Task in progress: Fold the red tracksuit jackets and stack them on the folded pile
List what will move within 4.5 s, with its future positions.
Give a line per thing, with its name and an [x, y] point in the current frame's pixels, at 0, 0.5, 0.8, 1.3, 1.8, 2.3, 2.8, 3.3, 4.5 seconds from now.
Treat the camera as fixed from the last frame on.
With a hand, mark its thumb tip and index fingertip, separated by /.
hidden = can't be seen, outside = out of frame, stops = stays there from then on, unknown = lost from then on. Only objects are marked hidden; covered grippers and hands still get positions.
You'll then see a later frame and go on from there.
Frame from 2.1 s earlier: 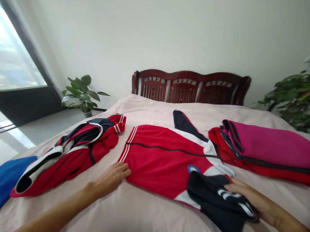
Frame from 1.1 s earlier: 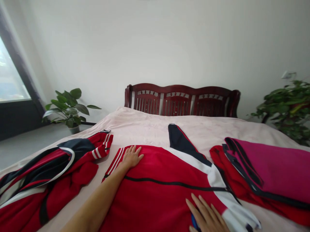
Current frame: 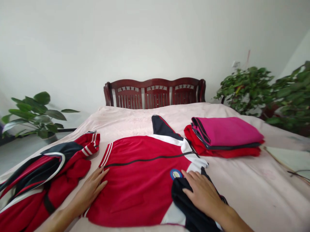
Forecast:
red tracksuit jacket with navy sleeves: [148, 173] [150, 174] [150, 174] [146, 172] [148, 164] stops
left hand: [104, 182]/[110, 170] [92, 218]/[101, 201] [91, 216]/[100, 201] [87, 215]/[94, 203] [96, 174]/[98, 174] [108, 171]/[113, 165] [127, 188]/[132, 173] [127, 187]/[132, 173] [102, 163]/[98, 152]

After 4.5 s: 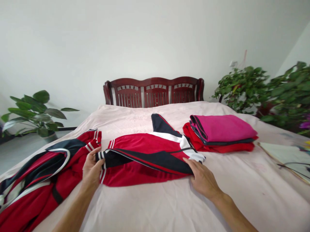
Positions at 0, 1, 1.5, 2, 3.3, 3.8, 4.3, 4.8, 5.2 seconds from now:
left hand: [106, 157]/[102, 147] [104, 163]/[103, 159] [99, 167]/[101, 166] [114, 170]/[116, 162] [127, 174]/[129, 163] [123, 157]/[123, 161] [130, 161]/[131, 152] [131, 161]/[134, 153] [132, 161]/[134, 153]
right hand: [196, 176]/[183, 158] [184, 164]/[183, 164] [186, 155]/[186, 162] [190, 159]/[191, 163] [164, 165]/[162, 154] [167, 162]/[167, 152] [169, 161]/[169, 151] [158, 156]/[156, 148] [157, 136]/[156, 138]

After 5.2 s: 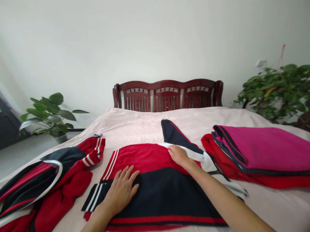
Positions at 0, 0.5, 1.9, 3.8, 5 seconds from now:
red tracksuit jacket with navy sleeves: [160, 182] [156, 182] [159, 184] [168, 186] [163, 184]
left hand: [136, 183]/[140, 171] [136, 183]/[140, 171] [125, 168]/[132, 162] [176, 156]/[173, 159] [126, 158]/[125, 153]
right hand: [169, 149]/[168, 151] [153, 148]/[154, 144] [179, 142]/[179, 139] [193, 149]/[183, 139] [179, 174]/[173, 175]

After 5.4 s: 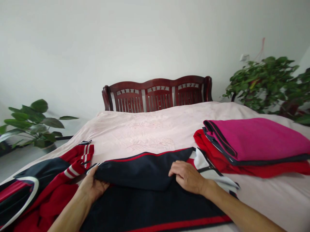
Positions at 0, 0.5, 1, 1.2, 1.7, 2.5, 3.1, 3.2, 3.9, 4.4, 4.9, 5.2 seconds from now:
right hand: [180, 175]/[171, 176] [191, 154]/[187, 155] [170, 159]/[166, 151] [156, 175]/[153, 161] [165, 174]/[163, 161] [182, 160]/[185, 151] [160, 182]/[159, 168] [161, 180]/[160, 167] [163, 179]/[161, 166] stops

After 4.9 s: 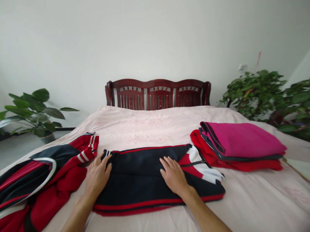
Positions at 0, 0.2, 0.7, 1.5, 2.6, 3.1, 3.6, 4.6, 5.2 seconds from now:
left hand: [108, 162]/[109, 156] [103, 163]/[102, 161] [103, 164]/[98, 165] [104, 163]/[104, 168] [105, 170]/[106, 165] [100, 166]/[101, 169] [95, 164]/[95, 166] unknown
right hand: [162, 169]/[160, 159] [162, 169]/[160, 159] [162, 169]/[160, 159] [162, 169]/[160, 159] [162, 169]/[160, 159] [164, 168]/[161, 159] [171, 164]/[170, 156] stops

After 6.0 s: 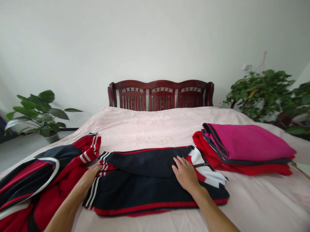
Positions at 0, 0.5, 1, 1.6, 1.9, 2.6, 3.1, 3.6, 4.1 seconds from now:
red tracksuit jacket with navy sleeves: [156, 179] [157, 179] [157, 179] [158, 180] [160, 180] [165, 180] [167, 180] stops
left hand: [101, 164]/[105, 163] [104, 163]/[105, 163] [105, 162]/[108, 161] [114, 160]/[116, 157] [121, 161]/[122, 157] [139, 187]/[143, 170] [123, 229]/[140, 183] [131, 230]/[142, 191] [124, 215]/[141, 188]
right hand: [174, 165]/[174, 158] [174, 165]/[174, 158] [174, 165]/[174, 158] [174, 165]/[174, 158] [174, 165]/[174, 158] [174, 165]/[174, 158] [173, 162]/[170, 154] [161, 155]/[159, 148] [165, 163]/[161, 154]

